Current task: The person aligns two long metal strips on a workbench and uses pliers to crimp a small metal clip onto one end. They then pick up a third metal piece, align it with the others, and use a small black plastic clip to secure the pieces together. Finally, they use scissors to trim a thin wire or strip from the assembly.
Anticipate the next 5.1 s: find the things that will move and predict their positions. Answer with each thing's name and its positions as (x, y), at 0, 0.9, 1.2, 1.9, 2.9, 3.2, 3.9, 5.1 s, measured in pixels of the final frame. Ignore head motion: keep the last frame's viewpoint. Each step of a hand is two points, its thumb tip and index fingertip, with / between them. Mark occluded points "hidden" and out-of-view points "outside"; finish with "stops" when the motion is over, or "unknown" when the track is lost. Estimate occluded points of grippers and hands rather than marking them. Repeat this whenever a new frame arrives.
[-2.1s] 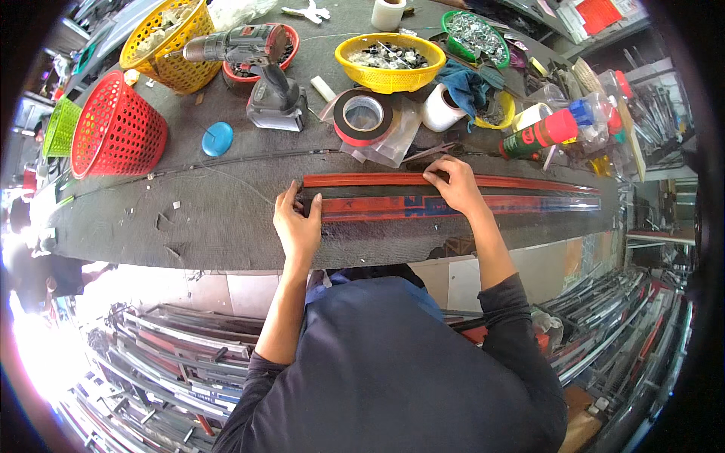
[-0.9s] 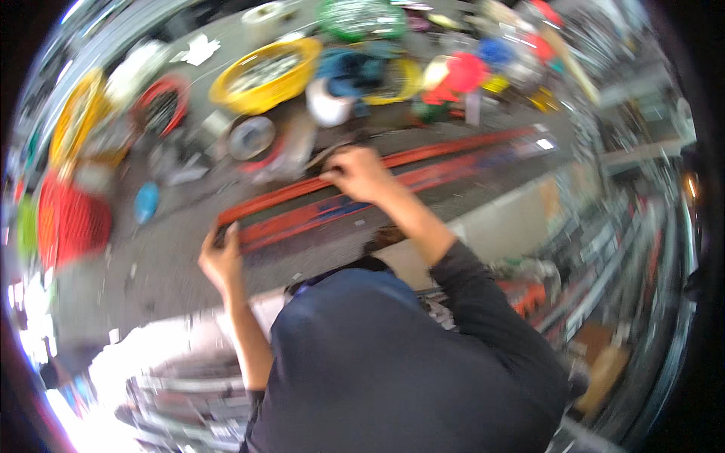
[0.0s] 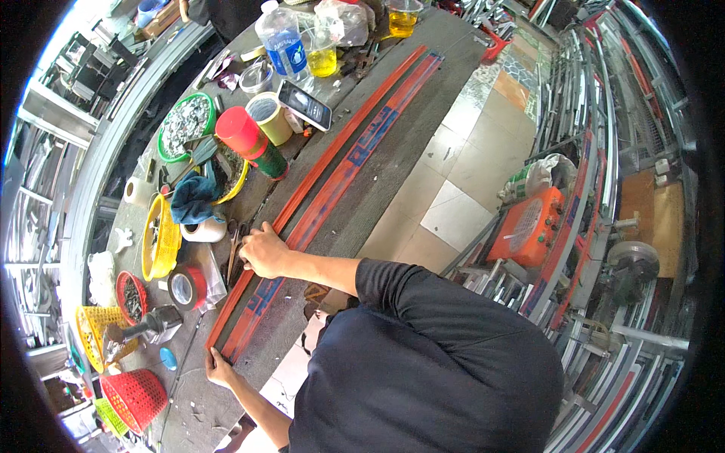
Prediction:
long grey and red metal profile: (572, 213) (572, 213) (578, 227) (580, 220) (612, 196) (616, 175) (569, 135) (489, 214)
left hand: (210, 346)/(206, 347) (299, 252)/(271, 228) (309, 224)/(285, 202) (521, 186)/(524, 176) (565, 170)/(539, 191) (544, 209)/(527, 235) (542, 333)/(501, 349) (424, 326)/(405, 316)
right hand: (247, 269)/(251, 260) (484, 253)/(493, 246) (537, 249)/(559, 253) (531, 238)/(555, 250) (564, 230)/(578, 228) (554, 174)/(565, 188) (458, 155)/(436, 173) (496, 39)/(486, 29)

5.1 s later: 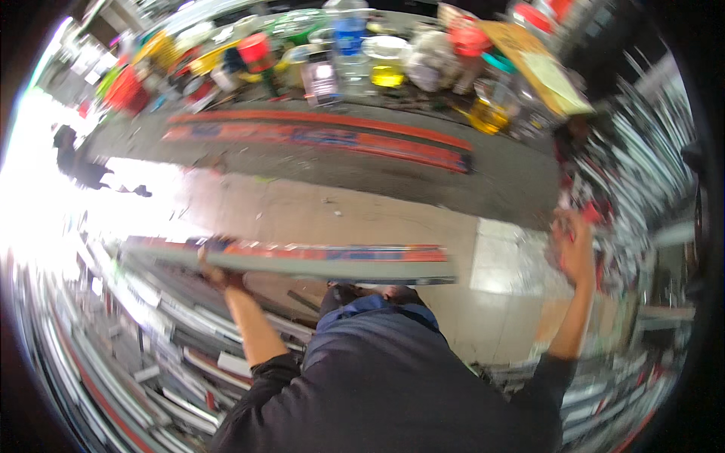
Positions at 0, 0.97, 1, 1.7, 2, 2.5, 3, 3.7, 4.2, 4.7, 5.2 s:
long grey and red metal profile: (278, 260) (217, 202) (217, 202) (211, 207) (202, 191) (209, 176) (230, 174) (284, 178) (305, 174) (304, 170) (295, 167)
left hand: (202, 247)/(212, 236) (211, 199)/(216, 184) (212, 199)/(218, 185) (211, 206)/(219, 197) (204, 194)/(214, 181) (228, 184)/(239, 161) (253, 179)/(265, 161) (251, 206)/(254, 196) (289, 194)/(301, 152) (289, 191)/(302, 152) (320, 196)/(329, 154)
right hand: (550, 230)/(560, 215) (245, 167)/(241, 162) (233, 163)/(228, 158) (210, 131)/(221, 109) (270, 225)/(277, 167) (317, 233)/(323, 189) (341, 224)/(342, 180) (335, 210)/(333, 166) (329, 207)/(332, 166) (315, 191)/(329, 159) (389, 104)/(402, 97)

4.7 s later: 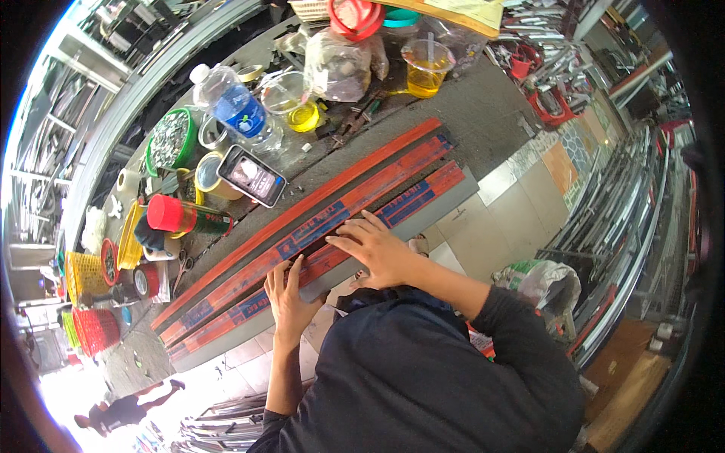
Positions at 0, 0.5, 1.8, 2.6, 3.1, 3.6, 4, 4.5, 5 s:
long grey and red metal profile: (322, 272) (313, 278) (370, 241) (353, 261) (374, 234) (386, 229) (391, 227) (351, 226) (362, 224)
small black plastic clip: (336, 125) (329, 131) (474, 160) (486, 177) (491, 190) (503, 162) (457, 148) (472, 134) (460, 137)
left hand: (321, 294)/(300, 257) (356, 278)/(333, 242) (427, 184)/(422, 179) (450, 203)/(431, 187) (433, 205)/(418, 179) (432, 199)/(421, 176) (443, 200)/(425, 174) (440, 197)/(420, 169) (449, 187)/(428, 169)
right hand: (348, 279)/(334, 243) (327, 140)/(332, 124) (465, 165)/(461, 159) (480, 180)/(472, 177) (492, 189)/(483, 189) (496, 168)/(488, 160) (450, 146)/(436, 147) (470, 142)/(462, 141) (459, 150)/(450, 141)

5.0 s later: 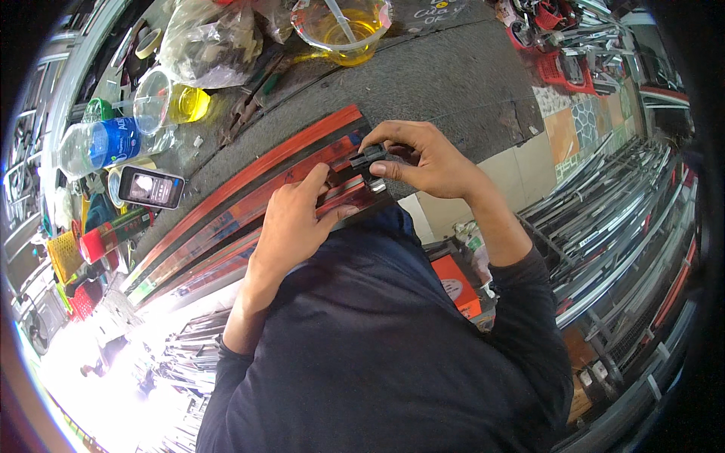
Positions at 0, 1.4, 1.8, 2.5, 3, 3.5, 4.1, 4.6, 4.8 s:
small black plastic clip: (368, 161) (376, 176) (379, 183) (422, 165) (398, 181) (387, 175) (390, 173) (382, 181) (381, 186)
left hand: (352, 211)/(329, 182) (350, 219)/(335, 189) (350, 224)/(336, 195) (352, 226)/(338, 196) (350, 224)/(335, 197) (359, 222)/(341, 198) (353, 222)/(337, 194) stops
right hand: (371, 170)/(367, 148) (373, 190)/(375, 169) (376, 196)/(379, 175) (416, 167)/(414, 152) (393, 174)/(390, 172) (390, 177)/(385, 154) (391, 191)/(389, 161) (387, 199)/(386, 168) (388, 202)/(386, 172)

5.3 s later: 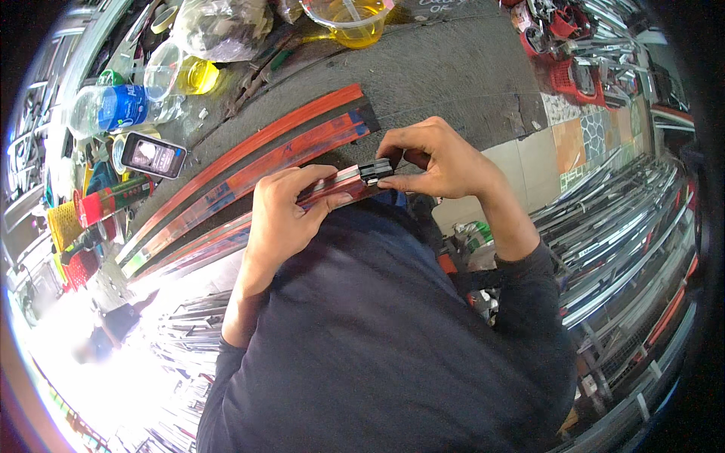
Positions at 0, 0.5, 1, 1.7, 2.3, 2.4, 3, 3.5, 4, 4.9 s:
small black plastic clip: (376, 171) (372, 174) (370, 171) (375, 176) (365, 180) (365, 182) (371, 192) (372, 197) (364, 184) (364, 198)
left hand: (344, 199)/(331, 171) (341, 202)/(328, 176) (338, 201)/(325, 173) (338, 207)/(326, 177) (333, 213)/(319, 183) (333, 213)/(319, 183) (336, 220)/(324, 190) (336, 221)/(326, 192) (331, 212)/(316, 182) (340, 214)/(332, 186)
right hand: (385, 189)/(383, 160) (383, 191)/(380, 163) (379, 186)/(372, 157) (381, 194)/(377, 166) (374, 199)/(366, 165) (372, 201)/(365, 167) (381, 211)/(375, 179) (385, 214)/(375, 185) (373, 161)/(359, 144) (339, 130)/(309, 123)

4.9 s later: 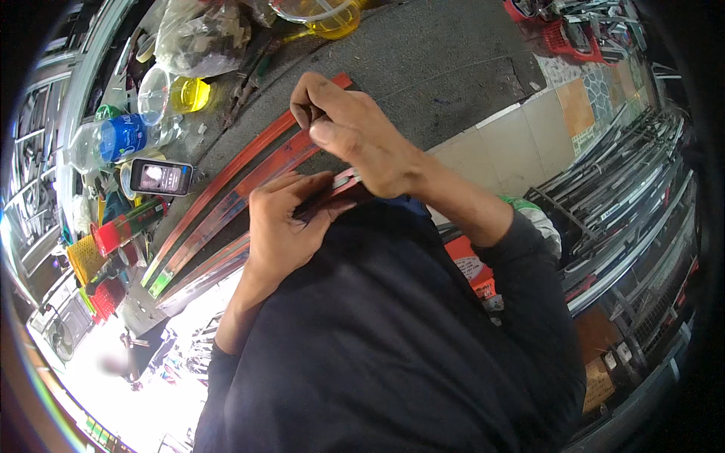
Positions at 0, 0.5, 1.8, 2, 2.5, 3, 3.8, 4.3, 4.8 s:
long grey and red metal profile: (232, 260) (236, 257) (263, 236) (263, 227) (227, 254) (240, 229) (271, 215) stops
small black plastic clip: (359, 181) (376, 177) (362, 168) (367, 167) (371, 170) (363, 139) (380, 142) (378, 139) hidden
thin wire: hidden hidden hidden hidden hidden (414, 129) (444, 120) (466, 89) hidden
left hand: (347, 204)/(334, 177) (351, 202)/(335, 175) (342, 189)/(328, 170) (339, 187)/(324, 173) (350, 189)/(336, 170) (347, 155)/(334, 135) (378, 185)/(361, 136) (374, 182)/(358, 140) (344, 213)/(319, 188)
right hand: (319, 118)/(294, 118) (343, 105)/(318, 125) (399, 51)/(325, 120) (384, 72)/(325, 119) (376, 78)/(332, 113) (445, 126)/(456, 120) (496, 108)/(505, 106) (531, 60)/(539, 63) (499, 111)/(492, 115)

